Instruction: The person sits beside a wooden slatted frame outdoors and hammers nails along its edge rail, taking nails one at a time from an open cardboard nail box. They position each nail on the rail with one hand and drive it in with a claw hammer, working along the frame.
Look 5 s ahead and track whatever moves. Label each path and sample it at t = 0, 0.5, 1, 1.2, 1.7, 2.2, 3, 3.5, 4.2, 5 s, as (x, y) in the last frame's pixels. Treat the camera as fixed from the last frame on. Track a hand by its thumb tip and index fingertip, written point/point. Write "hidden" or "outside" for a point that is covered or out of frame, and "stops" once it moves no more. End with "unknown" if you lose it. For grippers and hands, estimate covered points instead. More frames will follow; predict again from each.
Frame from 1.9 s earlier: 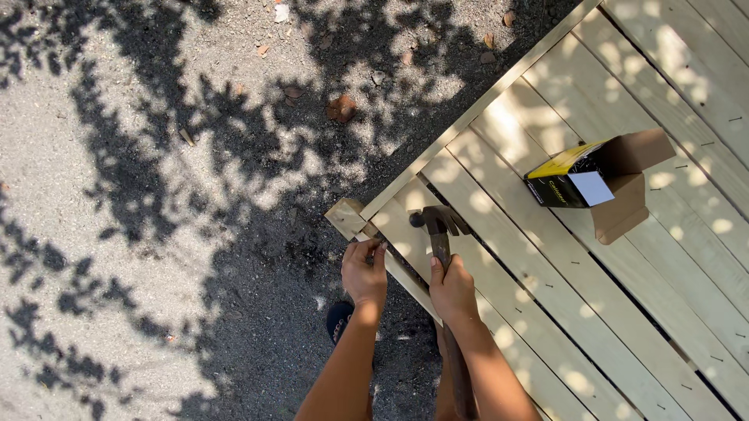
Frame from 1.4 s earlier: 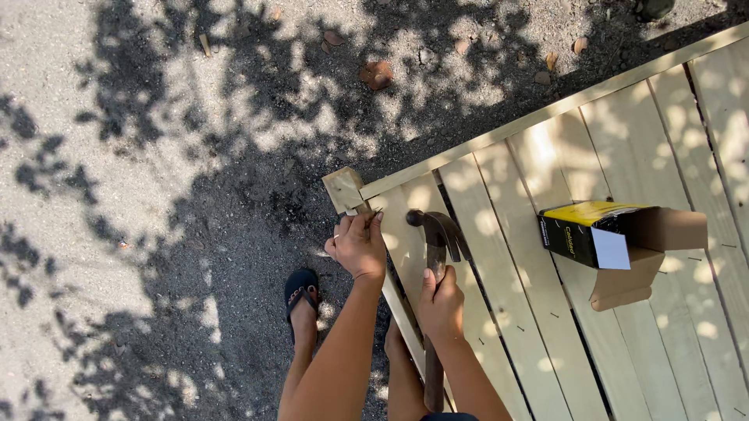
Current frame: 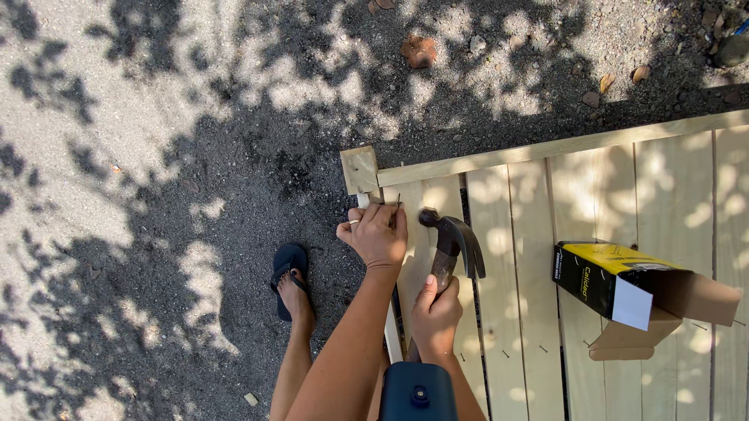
claw hammer with wooden handle: (434, 298) (431, 316) (435, 315) (435, 312) (439, 315) (433, 324) (447, 289) (451, 267) (490, 246) (489, 258)
small metal nail: (399, 199) (395, 204) (392, 197) (383, 211) (395, 217) (390, 221) (389, 206) (373, 167) (378, 161) (351, 181)
left hand: (402, 204)/(399, 209) (393, 212)/(392, 218) (395, 190)/(392, 194) (388, 209)/(384, 206) (399, 218)/(393, 216) (393, 222)/(388, 222) (389, 211)/(388, 210) (377, 172)/(371, 163) (377, 160)/(375, 160) (350, 184)/(350, 182)
right hand: (430, 273)/(433, 283) (428, 287)/(433, 296) (426, 286)/(430, 295) (427, 284)/(432, 294) (430, 287)/(435, 298) (427, 296)/(433, 305) (440, 269)/(454, 274) (444, 232)/(446, 243) (463, 221)/(480, 202) (407, 227)/(414, 197)

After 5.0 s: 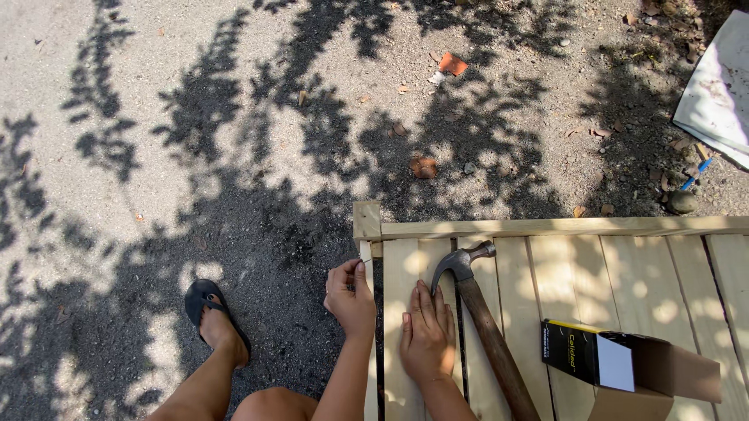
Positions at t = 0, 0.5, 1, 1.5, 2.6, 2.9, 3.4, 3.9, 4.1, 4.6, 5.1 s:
claw hammer with wooden handle: (487, 327) (487, 327) (487, 327) (487, 327) (487, 327) (487, 327) (487, 327) (492, 324) (487, 325) (451, 324) (445, 320)
small metal nail: (363, 262) (387, 249) (365, 249) (384, 254) (397, 252) (399, 250) (404, 250) (410, 243) (414, 243) stops
left hand: (361, 264)/(362, 263) (383, 252)/(381, 254) (362, 247)/(359, 247) (381, 255)/(378, 258) (395, 255)/(393, 253) (397, 253)/(395, 253) (402, 251)/(400, 251) (409, 244)/(407, 244) stops
right hand: (408, 313)/(416, 285) (403, 316)/(411, 287) (397, 321)/(408, 293) (399, 323)/(409, 294) (403, 325)/(413, 295) (405, 322)/(415, 293) (411, 318)/(421, 289) (476, 319)/(500, 297) (480, 318)/(500, 312) (445, 303)/(455, 300) (442, 300)/(453, 300)

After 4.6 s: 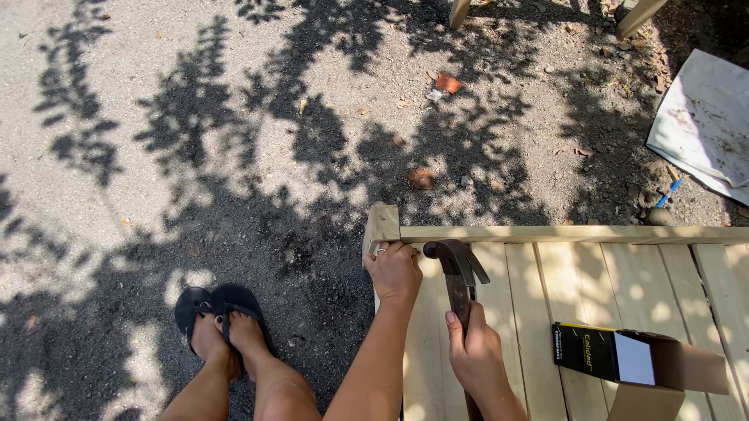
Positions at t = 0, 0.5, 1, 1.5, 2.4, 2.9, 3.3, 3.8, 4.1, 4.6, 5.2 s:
claw hammer with wooden handle: (466, 330) (460, 326) (466, 328) (464, 325) (477, 343) (485, 336) (460, 336) (460, 321) (463, 315) (455, 315) (472, 325)
left hand: (415, 255)/(413, 256) (412, 254)/(413, 256) (414, 256)/(414, 257) (415, 253)/(415, 254) (432, 300)/(365, 265) (436, 333)/(411, 300) (434, 337)/(400, 297) (439, 334)/(402, 292) (441, 335)/(403, 294) (439, 334)/(403, 292) (442, 328)/(406, 291)
right hand: (449, 313)/(458, 309) (446, 310)/(456, 310) (448, 315)/(461, 308) (448, 308)/(460, 308) (477, 318)/(461, 329) (469, 312)/(465, 325) (438, 325)/(443, 335) (433, 307)/(443, 302) (439, 309)/(449, 298) (432, 304)/(442, 301) (457, 312)/(465, 310)

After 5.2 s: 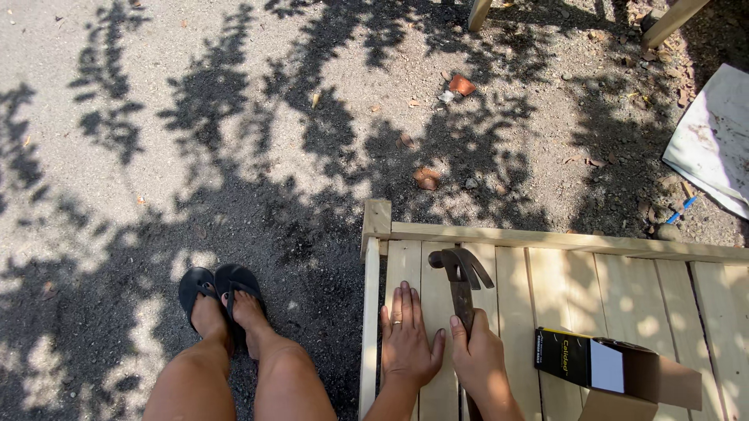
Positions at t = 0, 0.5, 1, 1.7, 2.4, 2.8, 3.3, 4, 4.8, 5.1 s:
claw hammer with wooden handle: (467, 331) (483, 365) (481, 365) (477, 380) outside outside outside (570, 381) (479, 300) (475, 324)
small metal nail: hidden hidden hidden hidden hidden hidden hidden (570, 290) (469, 264) (461, 294)
left hand: (440, 331)/(408, 293) (429, 314)/(400, 277) (430, 317)/(402, 272) (418, 311)/(422, 276) (618, 348)/(626, 346) (557, 333)/(558, 332) (571, 336)/(582, 335) (569, 292)/(569, 286) (461, 266)/(459, 261) (454, 294)/(458, 290)
right hand: (456, 317)/(464, 316) (470, 356)/(485, 357) (469, 358)/(480, 360) (465, 368)/(472, 371) outside outside (611, 417)/(598, 419) (560, 365)/(554, 368) (465, 269)/(474, 269) (459, 301)/(473, 295)

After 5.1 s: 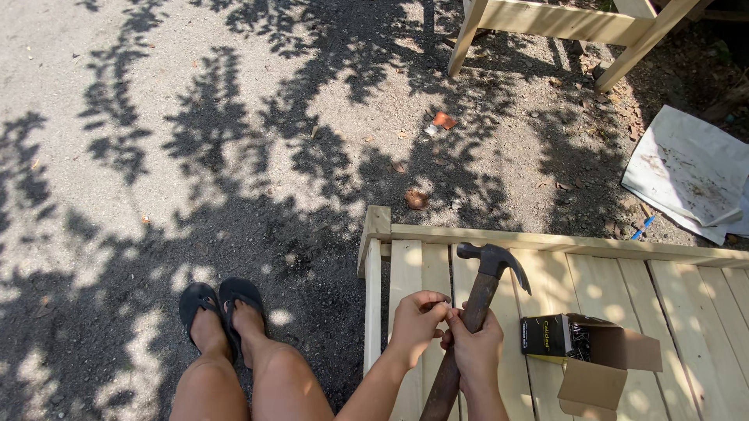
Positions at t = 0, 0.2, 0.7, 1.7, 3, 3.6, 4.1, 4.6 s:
claw hammer with wooden handle: (465, 332) (471, 345) (476, 360) (466, 376) (465, 380) (465, 380) (475, 378) (477, 378)
small metal nail: (451, 306) (427, 306) (413, 264) (405, 270) (409, 273) (411, 271) (415, 269) (419, 275)
left hand: (444, 306)/(448, 303) (434, 305)/(433, 304) (419, 263)/(415, 263) (404, 274)/(401, 272) (408, 274)/(403, 273) (411, 273)/(407, 271) (416, 273)/(413, 269) (420, 277)/(418, 275)
right hand: (449, 311)/(461, 306) (458, 327)/(464, 328) (462, 343)/(466, 345) (451, 368)/(454, 369) (453, 368)/(455, 368) (453, 368)/(456, 368) (463, 366)/(465, 366) (465, 364)/(466, 364)

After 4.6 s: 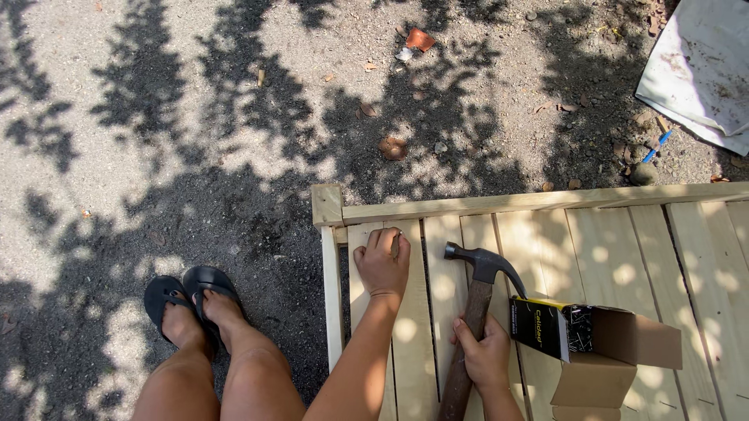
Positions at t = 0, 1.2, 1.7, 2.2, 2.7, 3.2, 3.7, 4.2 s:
claw hammer with wooden handle: (470, 333) (461, 331) (463, 332) (452, 321) (441, 303) (440, 299) (459, 312) (449, 294)
left hand: (401, 236)/(399, 234) (391, 234)/(389, 231) (390, 233)/(388, 231) (395, 234)/(393, 230) (397, 234)/(396, 229) (398, 233)/(398, 230) (405, 249)/(401, 245) (412, 285)/(408, 256)
right hand: (457, 321)/(459, 319) (448, 323)/(450, 321) (448, 324)/(451, 324) (439, 311)/(448, 308) (429, 283)/(438, 281) (426, 280)/(437, 284) (450, 297)/(459, 308) (436, 278)/(444, 282)

